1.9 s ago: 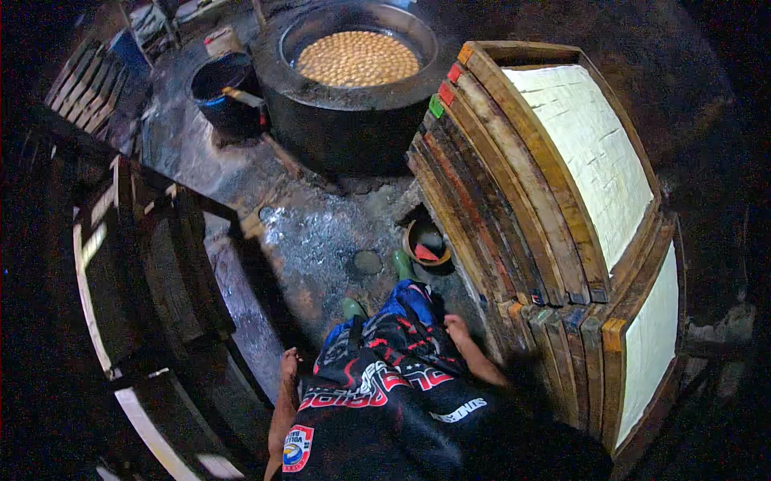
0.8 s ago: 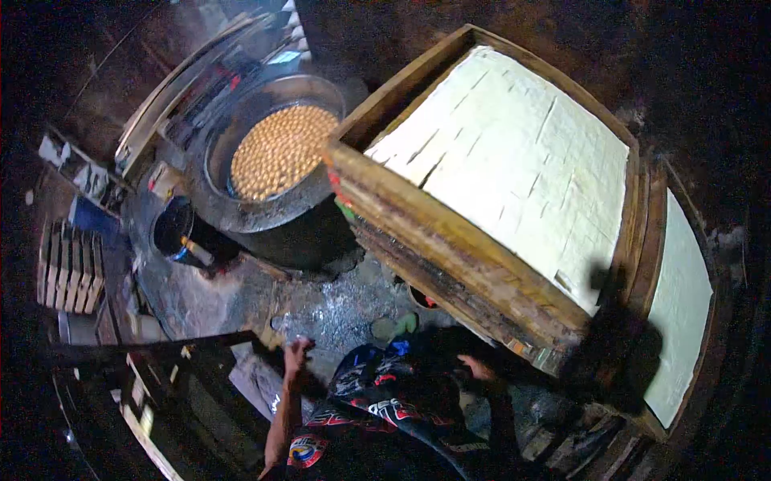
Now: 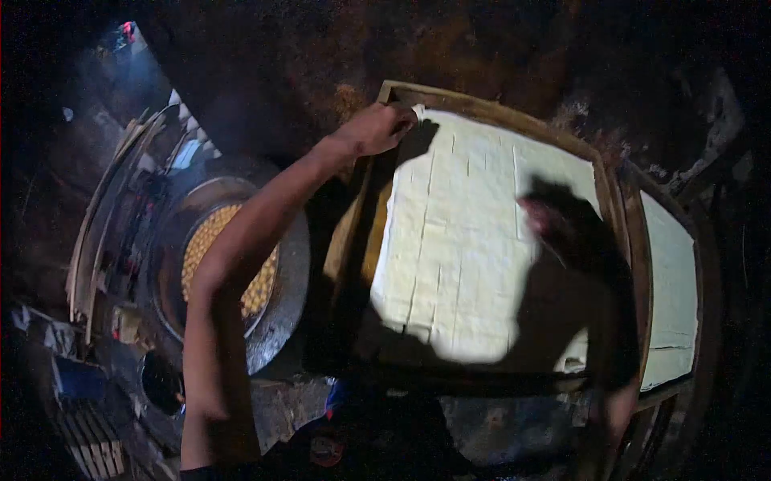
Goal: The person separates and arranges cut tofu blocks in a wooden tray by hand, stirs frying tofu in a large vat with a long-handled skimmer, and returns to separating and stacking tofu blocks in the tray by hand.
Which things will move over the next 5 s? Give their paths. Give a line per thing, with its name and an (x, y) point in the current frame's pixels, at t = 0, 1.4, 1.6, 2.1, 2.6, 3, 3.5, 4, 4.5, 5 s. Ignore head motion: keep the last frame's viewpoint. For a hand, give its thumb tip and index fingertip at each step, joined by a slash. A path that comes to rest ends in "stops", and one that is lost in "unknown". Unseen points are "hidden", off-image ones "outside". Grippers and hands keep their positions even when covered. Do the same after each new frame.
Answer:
stack of white tofu pieces: (455, 121) (452, 120) (454, 116) (455, 119) (452, 124) (439, 119) (439, 122) (449, 125) (449, 121) (451, 111)
left hand: (411, 127)/(415, 118) (451, 117)/(442, 115) (454, 121)/(447, 115) (455, 119)/(447, 117) (454, 117)/(446, 122) (433, 116)/(432, 109) (418, 122)/(425, 116) (446, 121)/(435, 118) (451, 132)/(436, 120) (457, 104)/(438, 110)
right hand: (523, 225)/(517, 201) (466, 128)/(456, 115) (470, 133)/(460, 120) (471, 130)/(463, 119) (463, 136)/(458, 124) (440, 127)/(439, 117) (454, 129)/(454, 124) (455, 131)/(455, 122) (447, 137)/(451, 125) (449, 121)/(453, 117)

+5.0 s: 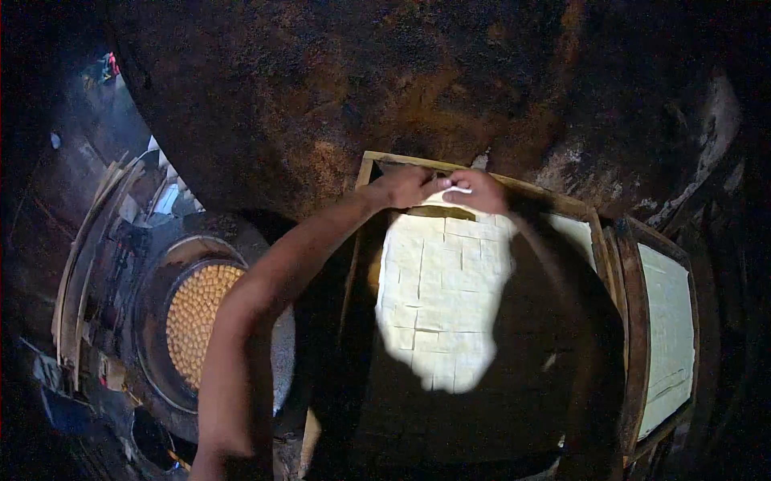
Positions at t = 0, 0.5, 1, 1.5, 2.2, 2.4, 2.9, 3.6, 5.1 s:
stack of white tofu pieces: (443, 196) (444, 233) (445, 226) (446, 227) (441, 231) (445, 231) (445, 237) (448, 235) (445, 256)
left hand: (449, 184)/(427, 184) (437, 239)/(423, 223) (447, 216)/(434, 206) (448, 225)/(433, 212) (446, 230)/(438, 215) (446, 237)/(438, 220) (445, 254)/(435, 216) (461, 225)/(438, 225) (450, 279)/(436, 233)
right hand: (441, 204)/(444, 197) (439, 242)/(446, 221) (437, 243)/(436, 208) (440, 257)/(436, 219) (441, 254)/(443, 211) (444, 259)/(439, 224) (444, 259)/(452, 218) (455, 245)/(453, 226) (448, 289)/(452, 226)

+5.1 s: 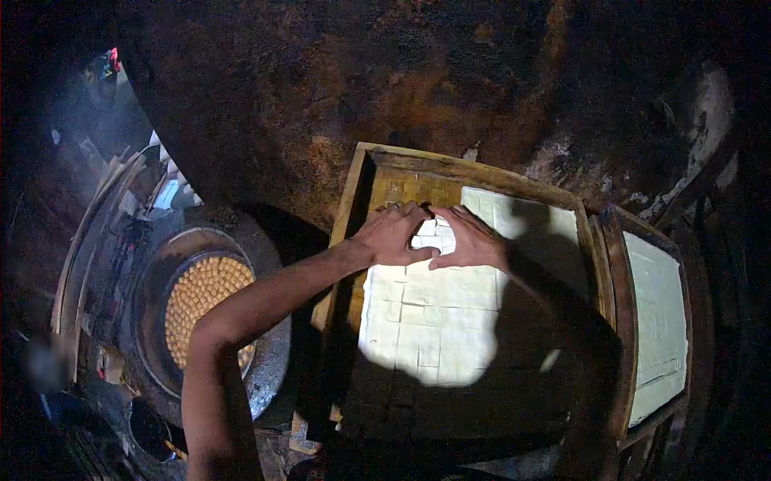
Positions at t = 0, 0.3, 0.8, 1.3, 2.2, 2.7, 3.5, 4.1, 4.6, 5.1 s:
stack of white tofu pieces: (430, 234) (430, 246) (431, 231) (423, 197) (429, 200) (433, 199) (429, 199) (415, 194) (410, 194) (403, 194)
left hand: (434, 255)/(422, 214) (426, 270)/(423, 220) (422, 246)/(420, 220) (419, 216)/(417, 177) (415, 219)/(418, 173) (432, 217)/(431, 180) (427, 222)/(421, 177) (396, 214)/(399, 166) (395, 208)/(389, 181) (388, 210)/(395, 166)
right hand: (432, 265)/(436, 208) (434, 274)/(439, 217) (440, 253)/(432, 219) (423, 221)/(422, 174) (450, 227)/(443, 176) (442, 222)/(435, 185) (443, 222)/(440, 175) (424, 217)/(426, 168) (410, 214)/(410, 176) (403, 216)/(406, 166)

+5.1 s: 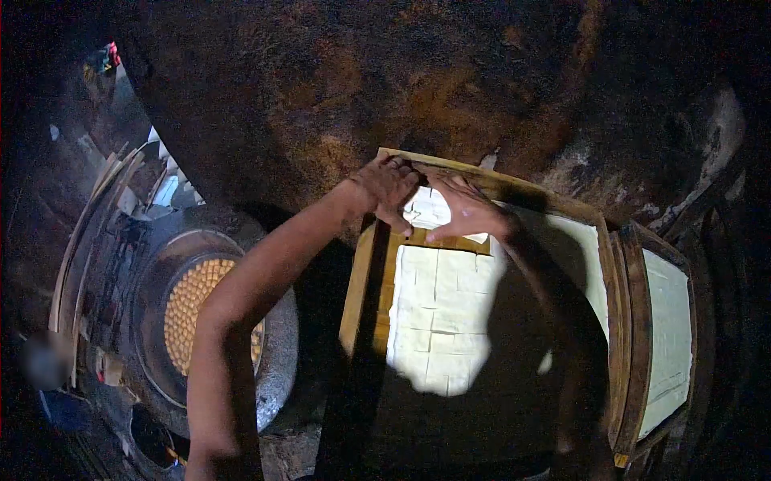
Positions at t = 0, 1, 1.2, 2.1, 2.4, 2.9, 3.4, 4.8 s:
stack of white tofu pieces: hidden hidden hidden (449, 264) (456, 262) (461, 259) (465, 266) (456, 283)
left hand: (415, 227)/(422, 177) (417, 237)/(423, 178) (419, 234)/(428, 183) (431, 271)/(429, 257) (448, 256)/(441, 241) (458, 259)/(444, 248) (457, 278)/(452, 251) (453, 282)/(437, 261)
right hand: (430, 233)/(433, 177) (455, 249)/(457, 191) (447, 235)/(445, 188) (460, 273)/(458, 256) (466, 269)/(468, 252) (464, 280)/(451, 253) (473, 284)/(468, 258) (461, 284)/(466, 268)

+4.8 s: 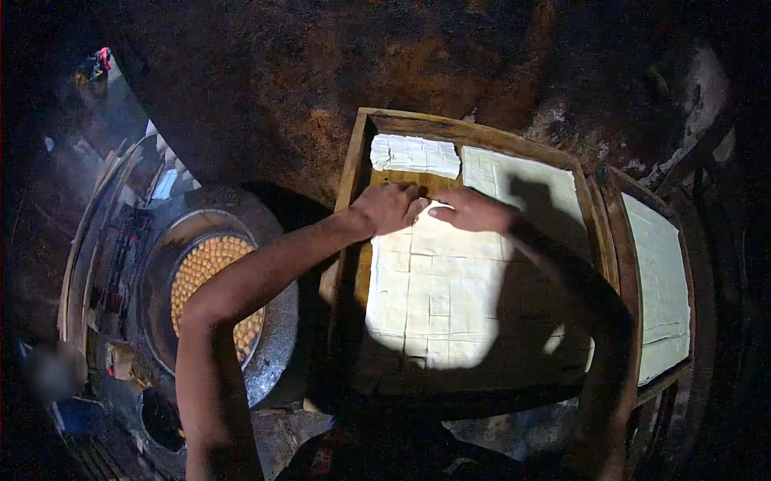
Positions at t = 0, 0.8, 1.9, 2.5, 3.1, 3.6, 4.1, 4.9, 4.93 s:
stack of white tofu pieces: (429, 209) (432, 210) (429, 236) (431, 237) (437, 241) (430, 257) (430, 247) (432, 254) (432, 255)
left hand: (425, 206)/(412, 192) (432, 200)/(418, 197) (438, 235)/(417, 217) (440, 247)/(415, 224) (446, 226)/(418, 224) (441, 262)/(414, 237) (438, 251)/(399, 217) (444, 267)/(414, 229) (444, 268)/(415, 230)
right hand: (433, 209)/(438, 198) (430, 227)/(432, 206) (429, 244)/(442, 226) (428, 264)/(434, 222) (431, 254)/(437, 233) (429, 281)/(435, 243) (430, 271)/(430, 236) (435, 289)/(428, 244) (435, 290)/(429, 244)

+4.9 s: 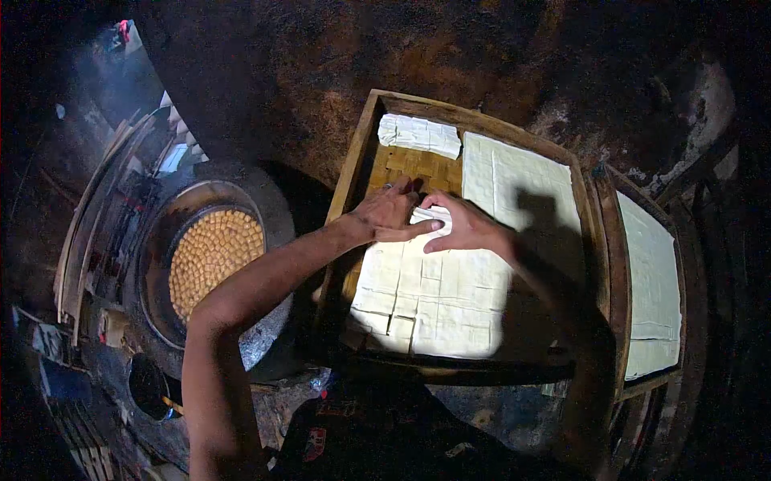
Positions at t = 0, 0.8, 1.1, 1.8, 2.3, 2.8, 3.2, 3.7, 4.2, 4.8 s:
stack of white tofu pieces: (428, 219) (427, 233) (427, 237) (421, 169) (422, 169) (429, 172) (428, 169) (410, 165) (397, 165) (415, 167)
left hand: (437, 230)/(414, 197) (421, 249)/(418, 208) (418, 246)/(417, 207) (415, 184)/(415, 147) (419, 184)/(416, 150) (432, 185)/(431, 152) (417, 188)/(422, 142) (389, 180)/(400, 146) (372, 181)/(374, 141) (395, 173)/(389, 144)
right hand: (428, 251)/(425, 209) (429, 257)/(436, 206) (429, 255)/(433, 209) (421, 189)/(425, 143) (426, 197)/(428, 143) (446, 196)/(445, 158) (439, 197)/(444, 143) (410, 184)/(416, 149) (391, 182)/(399, 145) (422, 178)/(426, 142)

